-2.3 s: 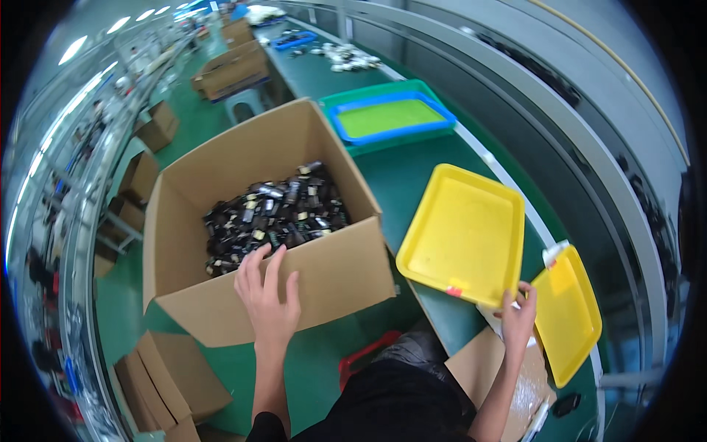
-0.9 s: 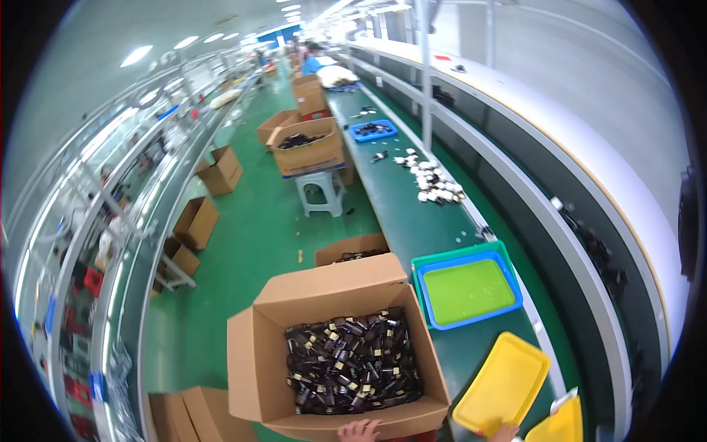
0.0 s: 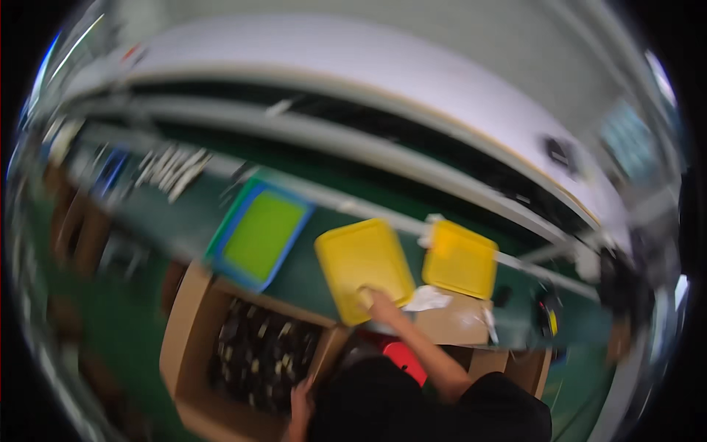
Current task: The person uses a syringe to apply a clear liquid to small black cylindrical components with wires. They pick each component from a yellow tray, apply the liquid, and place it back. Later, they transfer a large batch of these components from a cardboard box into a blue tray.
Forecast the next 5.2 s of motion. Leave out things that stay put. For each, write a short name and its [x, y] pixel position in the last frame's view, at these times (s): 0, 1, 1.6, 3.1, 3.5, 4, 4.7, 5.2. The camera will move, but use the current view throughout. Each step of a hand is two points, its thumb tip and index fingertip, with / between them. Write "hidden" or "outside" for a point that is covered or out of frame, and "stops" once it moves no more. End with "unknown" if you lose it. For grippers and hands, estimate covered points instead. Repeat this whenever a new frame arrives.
large yellow tray: [363, 269] [359, 289] [359, 289] [371, 266] [357, 255] [351, 254] stops
blue tray with green liner: [261, 234] [307, 236] [360, 244] [277, 248] stops
teal green tray: [237, 219] [237, 219] [241, 219] [212, 225] stops
left hand: [310, 395]/[313, 377] [284, 341]/[280, 331] [249, 276]/[248, 261] [307, 302]/[302, 290] [309, 298]/[302, 286] [264, 384]/[258, 399] [260, 353]/[265, 363] [255, 363]/[259, 362]
right hand: [355, 305]/[358, 289] [352, 253]/[344, 247] [394, 272]/[382, 266] [401, 286]/[406, 282] [389, 281]/[398, 278] [269, 344]/[271, 333] [272, 341]/[274, 330] [255, 360]/[258, 354]

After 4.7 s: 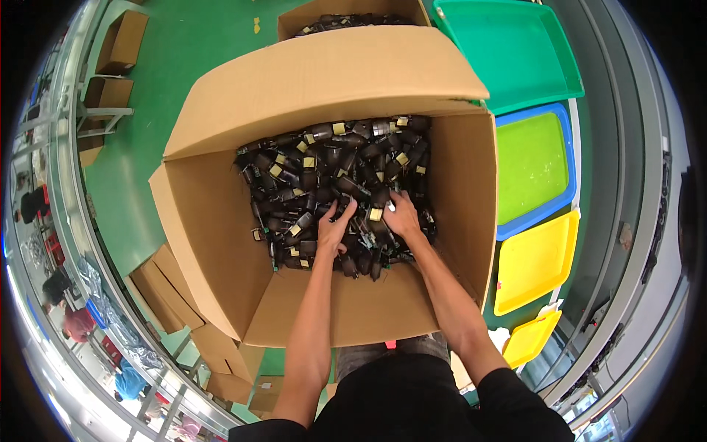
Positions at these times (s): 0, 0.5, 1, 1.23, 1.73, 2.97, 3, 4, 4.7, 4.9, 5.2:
handful of black components: [367, 221] [356, 233] [517, 207] [527, 167] [523, 160] [523, 160] [523, 160] hidden hidden hidden hidden
handful of black components: hidden hidden hidden hidden hidden [364, 208] [365, 209] [532, 174] [524, 170] [524, 170] hidden
left hand: [359, 201]/[337, 203] [346, 209]/[341, 204] [556, 196]/[536, 156] [564, 149]/[540, 141] [335, 189]/[333, 176] [362, 187]/[348, 185] [361, 189]/[351, 188] [555, 180]/[545, 153] [396, 164]/[388, 142] [298, 222]/[270, 226] [337, 224]/[305, 228]
right hand: [380, 200]/[390, 189] [354, 209]/[359, 202] [575, 208]/[563, 186] [563, 157]/[545, 153] [483, 210]/[475, 199] [370, 171]/[370, 170] [368, 173]/[368, 172] [566, 176]/[550, 171] [547, 219]/[555, 213] [405, 213]/[410, 207] [399, 200]/[417, 197]

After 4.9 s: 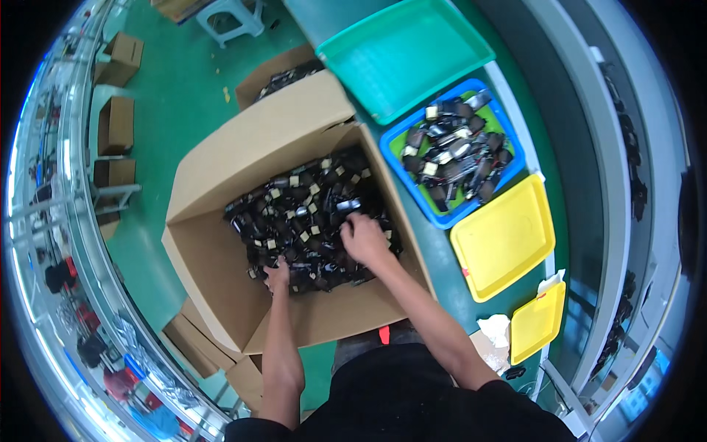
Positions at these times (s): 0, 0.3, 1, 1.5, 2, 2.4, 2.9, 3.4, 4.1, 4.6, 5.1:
handful of black components: hidden hidden [335, 253] [296, 233] [418, 153] [474, 142] [472, 144] hidden hidden hidden hidden
left hand: [285, 254]/[266, 262] [316, 249]/[296, 259] [320, 241]/[321, 240] [285, 221]/[283, 212] [429, 115]/[406, 97] [495, 126]/[485, 105] [465, 118]/[473, 91] [440, 157]/[428, 121] [440, 153]/[416, 116] [436, 188]/[419, 138] [284, 255]/[262, 247]
right hand: [350, 226]/[358, 221] [363, 218]/[383, 211] [329, 235]/[337, 225] [293, 222]/[302, 201] [461, 129]/[453, 112] [503, 138]/[508, 133] [487, 161]/[514, 152] [494, 184]/[514, 184] [482, 217]/[505, 212] [470, 222]/[497, 213] [435, 219]/[452, 203]

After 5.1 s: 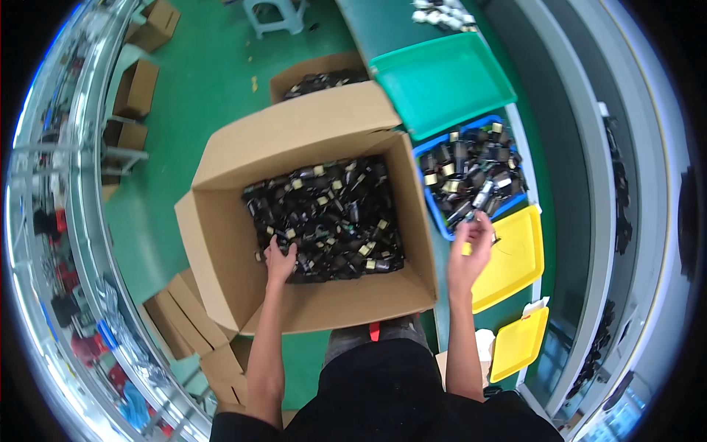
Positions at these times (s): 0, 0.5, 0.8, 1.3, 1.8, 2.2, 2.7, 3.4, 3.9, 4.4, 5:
handful of black components: hidden hidden [344, 224] [356, 232] [339, 228] [425, 95] [441, 80] stops
left hand: [295, 244]/[273, 234] [320, 216]/[295, 224] [325, 204]/[307, 216] [338, 204]/[327, 203] [325, 196]/[315, 181] [447, 48]/[443, 60] [437, 61]/[421, 54] [293, 200]/[264, 200] [315, 185]/[299, 172] [326, 211]/[315, 200] [320, 212]/[300, 204]
right hand: [452, 227]/[468, 215] [344, 196]/[358, 189] [338, 200]/[353, 190] [359, 202]/[349, 211] [354, 190]/[343, 190] [466, 71]/[436, 82] [480, 80]/[473, 86] [372, 172]/[389, 167] [348, 168]/[361, 158] [343, 193]/[354, 192] [339, 194]/[351, 189]

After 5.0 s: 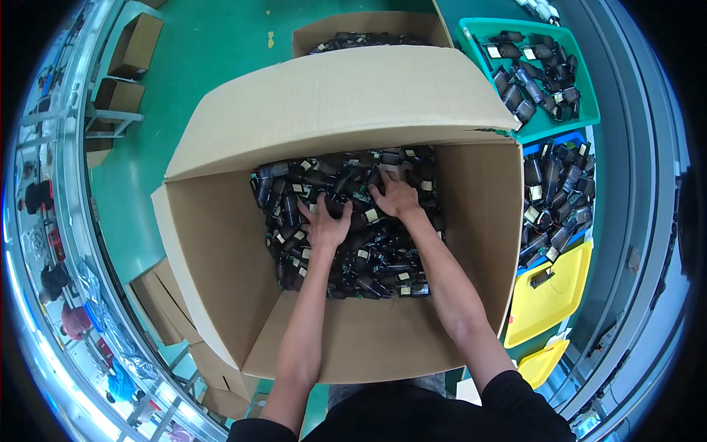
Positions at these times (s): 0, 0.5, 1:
handful of black components: hidden [378, 231] [357, 237]
left hand: [349, 211]/[320, 195] [353, 202]/[339, 204] [334, 223]/[333, 211]
right hand: [373, 187]/[387, 181] [374, 202]/[375, 199] [364, 212]/[363, 201]

